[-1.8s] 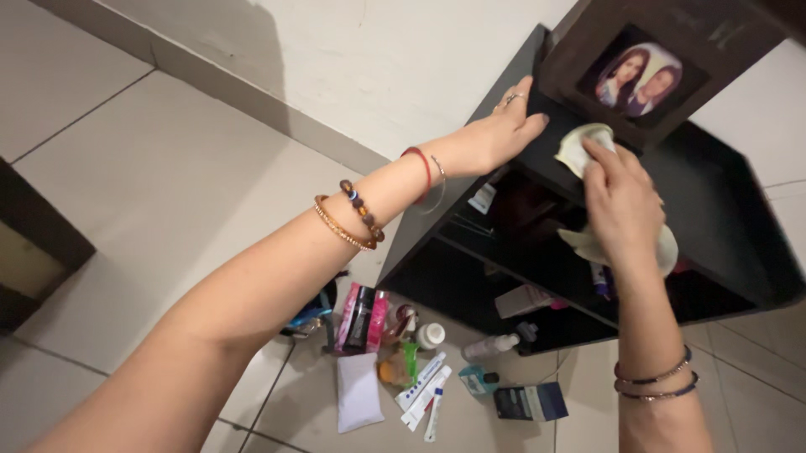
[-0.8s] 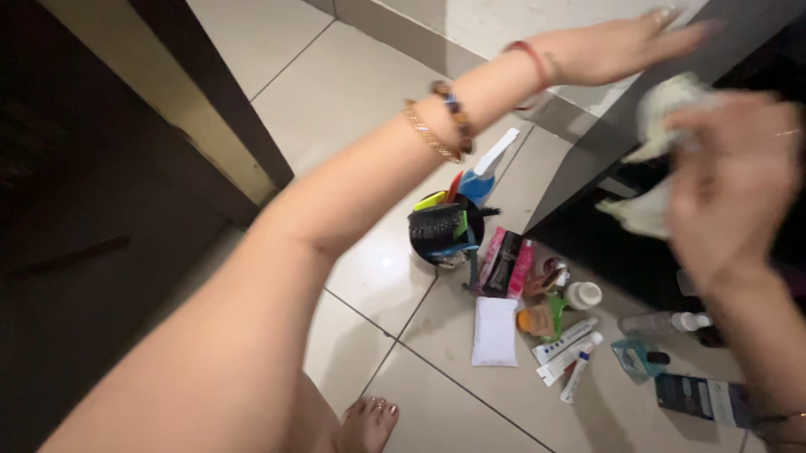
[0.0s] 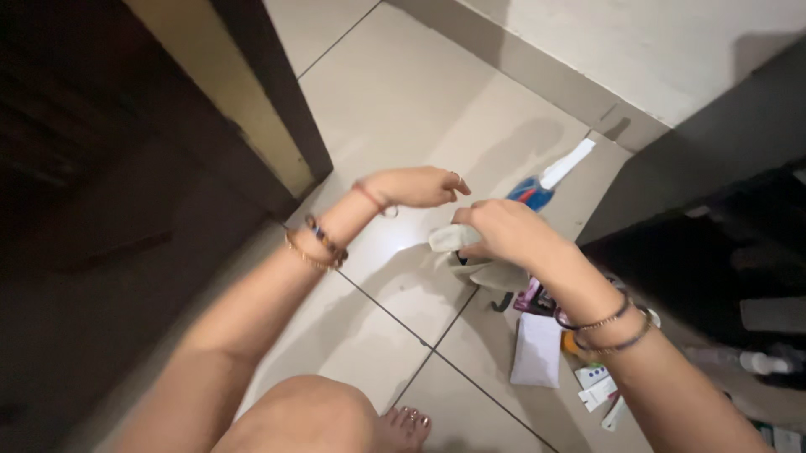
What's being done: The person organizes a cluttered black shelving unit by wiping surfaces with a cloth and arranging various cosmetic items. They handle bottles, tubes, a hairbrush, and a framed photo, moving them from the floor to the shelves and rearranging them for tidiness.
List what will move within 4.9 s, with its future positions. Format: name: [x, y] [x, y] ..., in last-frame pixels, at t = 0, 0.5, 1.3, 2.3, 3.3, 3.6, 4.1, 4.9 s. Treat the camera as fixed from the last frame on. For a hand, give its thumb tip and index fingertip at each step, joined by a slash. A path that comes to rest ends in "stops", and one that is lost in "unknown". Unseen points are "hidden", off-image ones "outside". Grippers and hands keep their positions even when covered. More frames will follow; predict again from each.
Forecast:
pale yellow cleaning cloth: [469, 254] [530, 175] [473, 191] [626, 322] [544, 278] [546, 283] [511, 311] outside
brown holder with hairbrush and combs: [493, 245] [467, 228] [462, 233] [504, 239] [505, 231] [507, 234] [496, 239] outside
left hand: [442, 199]/[469, 192] [464, 245]/[474, 209] [478, 242]/[456, 213] [499, 267]/[462, 193] [501, 263]/[460, 186] [500, 265]/[459, 194] [493, 274]/[471, 207] [703, 401]/[763, 194]
right hand: [468, 253]/[457, 228] [534, 150]/[555, 102] [482, 190]/[477, 177] [655, 293]/[640, 295] [551, 255]/[561, 242] [555, 257]/[583, 260] [518, 260]/[521, 271] outside

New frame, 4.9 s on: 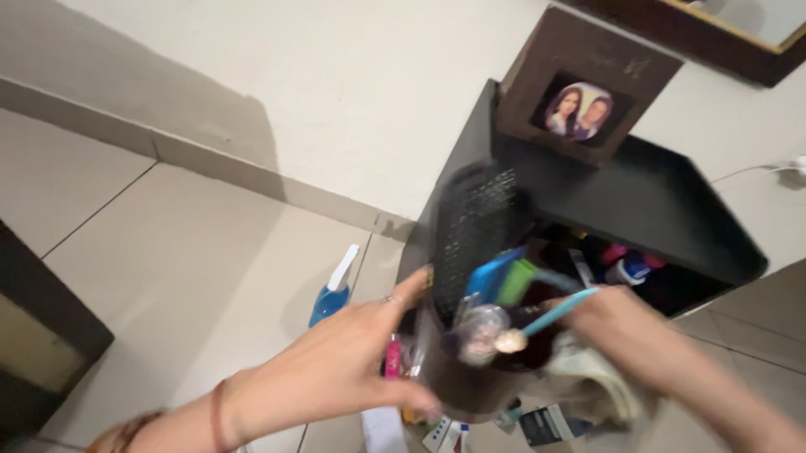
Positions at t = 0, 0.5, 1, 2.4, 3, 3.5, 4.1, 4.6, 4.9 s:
pale yellow cleaning cloth: [598, 384] outside outside outside [630, 201] [656, 224] [579, 215] [604, 240] [622, 223]
brown holder with hairbrush and combs: [485, 327] [769, 154] [730, 148] [700, 150] stops
left hand: [435, 419]/[424, 267] [697, 260]/[697, 160] [625, 262]/[633, 210] [574, 217]/[595, 193] [509, 194]/[509, 166] [519, 176]/[517, 138] [534, 172]/[513, 129] [514, 191]/[503, 174] [507, 192]/[502, 174]
right hand: [571, 316]/[545, 308] outside outside/[790, 157] [803, 149]/outside [619, 207]/[611, 184] [641, 217]/[651, 207] [490, 174]/[496, 155] [585, 222]/[566, 195] [632, 215]/[605, 201]

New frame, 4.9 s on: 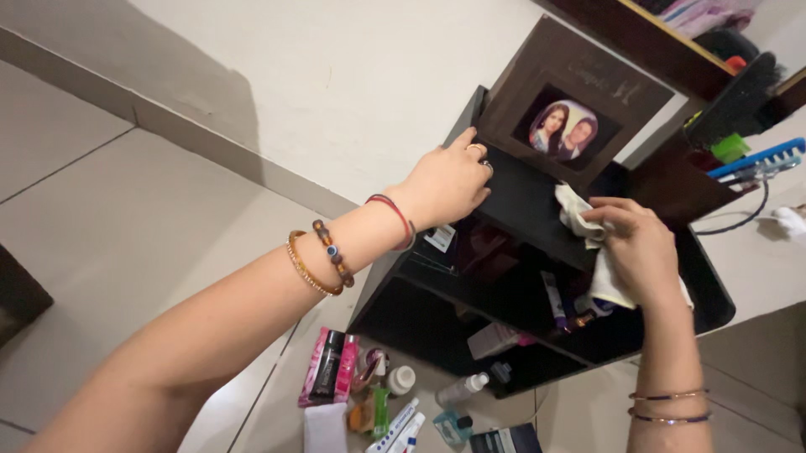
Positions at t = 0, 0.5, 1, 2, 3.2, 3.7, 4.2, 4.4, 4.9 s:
pale yellow cleaning cloth: [598, 242] [570, 212] stops
brown framed couple photo: [567, 116] [563, 117] [573, 113] [584, 100] [580, 108] stops
left hand: [484, 193]/[482, 175] [513, 158]/[508, 109] [519, 142]/[501, 65] [508, 133]/[504, 71] [505, 139]/[499, 80] [504, 142]/[505, 78] [507, 133]/[504, 75] [508, 135]/[504, 74] [500, 149]/[500, 93]
right hand: [608, 233]/[584, 217] [571, 180]/[611, 163] [572, 178]/[603, 169] [582, 166]/[619, 128] [586, 158]/[625, 139] [593, 160]/[620, 142] [586, 165]/[620, 142] [583, 165]/[619, 137] [621, 156]/[634, 149]

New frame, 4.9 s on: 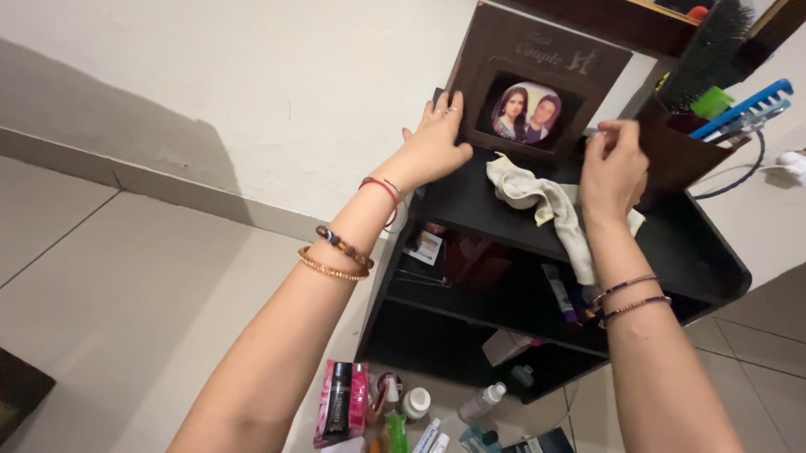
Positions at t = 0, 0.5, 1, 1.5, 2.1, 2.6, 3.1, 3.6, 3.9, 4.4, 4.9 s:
pale yellow cleaning cloth: [550, 204] [604, 228] [646, 247] [519, 244] [491, 314] [545, 340] [496, 284] [497, 282] [502, 286] [502, 286] [503, 279]
brown framed couple photo: [531, 97] [535, 137] stops
left hand: [466, 152]/[455, 94] [448, 170]/[457, 134] [453, 167]/[468, 150] [407, 169]/[409, 135] [361, 325]/[351, 308] [458, 317]/[472, 273] [483, 262]/[472, 239] [491, 261]/[476, 221] [478, 266]/[472, 228] [477, 287]/[478, 246] [474, 316]/[477, 269]
right hand: [593, 135]/[605, 125] [564, 204]/[550, 188] [607, 214]/[611, 201] [500, 247]/[499, 229] [467, 330]/[444, 304] [526, 298]/[538, 291] [519, 231]/[520, 230] [514, 223]/[515, 222] [511, 239]/[532, 221] [525, 243]/[524, 233] [491, 261]/[512, 231]

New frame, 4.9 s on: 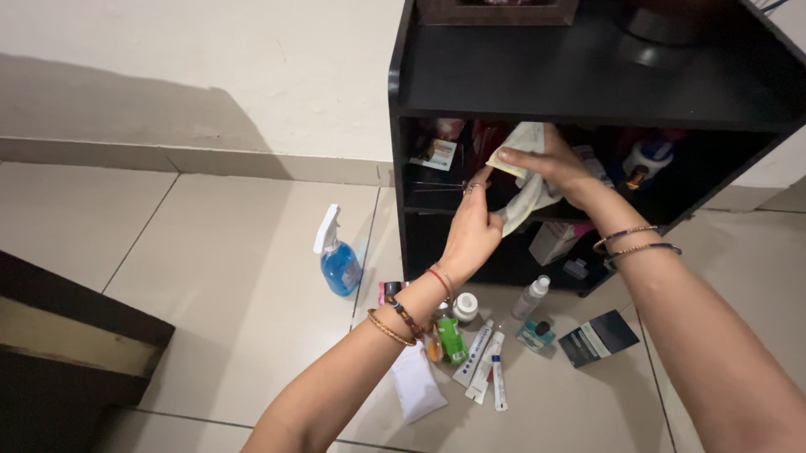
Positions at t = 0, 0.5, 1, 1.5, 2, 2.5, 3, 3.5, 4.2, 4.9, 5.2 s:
pale yellow cleaning cloth: [525, 174] [530, 183] [533, 195] [576, 209] [551, 213] [545, 176] [550, 191] [585, 217] [590, 215] [597, 214] [581, 218]
red DGZ perfume bottle with black cap: hidden [519, 155] [519, 155] [519, 155] [519, 155] [519, 155] [519, 155] [519, 155] [564, 136] [559, 143] [551, 148]
left hand: [491, 216]/[487, 168] [518, 198]/[492, 157] [527, 193]/[498, 139] [549, 178]/[503, 137] [523, 188]/[495, 162] [516, 186]/[485, 158] [518, 186]/[488, 158] [542, 187]/[505, 154] [580, 144]/[545, 143] [544, 129]/[542, 120] [542, 147]/[529, 139]
right hand: [503, 156]/[529, 118] [510, 170]/[527, 136] [522, 194]/[527, 152] [572, 195]/[571, 175] [538, 193]/[535, 190] [539, 155]/[544, 145] [528, 166]/[532, 161] [557, 222]/[561, 200] [564, 218]/[565, 202] [572, 210]/[574, 198] [570, 199]/[571, 186]

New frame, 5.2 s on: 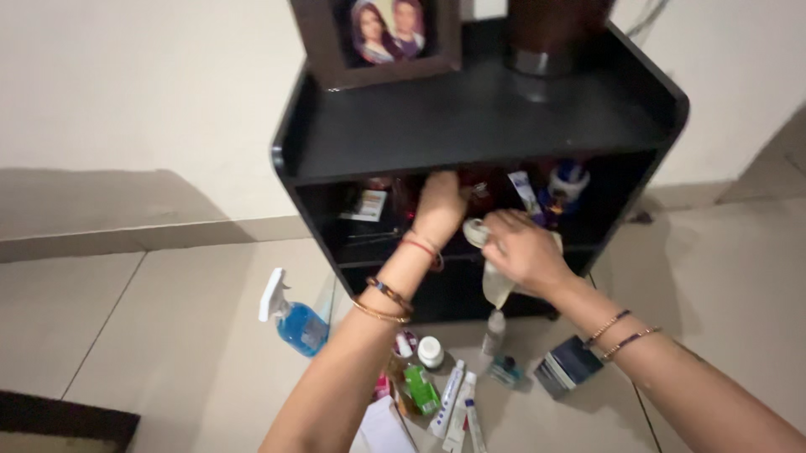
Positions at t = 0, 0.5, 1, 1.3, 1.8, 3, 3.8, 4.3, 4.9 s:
pale yellow cleaning cloth: [504, 258] [506, 271] [495, 254] [495, 255] [492, 254] [470, 210] [483, 213] [487, 202] [490, 213]
red DGZ perfume bottle with black cap: [472, 191] [450, 245] [500, 92] [486, 63] [485, 53] [477, 33] stops
dark red perfume bottle with black cap: [403, 199] [403, 199] [403, 199] [403, 199] [403, 199] [403, 199] [404, 192] [445, 272] [526, 51]
left hand: [469, 190]/[457, 184] [435, 266]/[449, 222] [491, 109]/[479, 44] [479, 67]/[466, 20] [472, 55]/[464, 8] [389, 210]/[379, 199] [418, 190]/[403, 189] [437, 298]/[451, 232] [521, 65]/[514, 12]
right hand: [489, 242]/[490, 228] [495, 225]/[496, 231] [467, 217]/[475, 216] [466, 220]/[474, 219] [468, 223]/[472, 217] [434, 208]/[440, 185] [442, 217]/[445, 192] [449, 213]/[444, 192] [447, 221]/[450, 201]

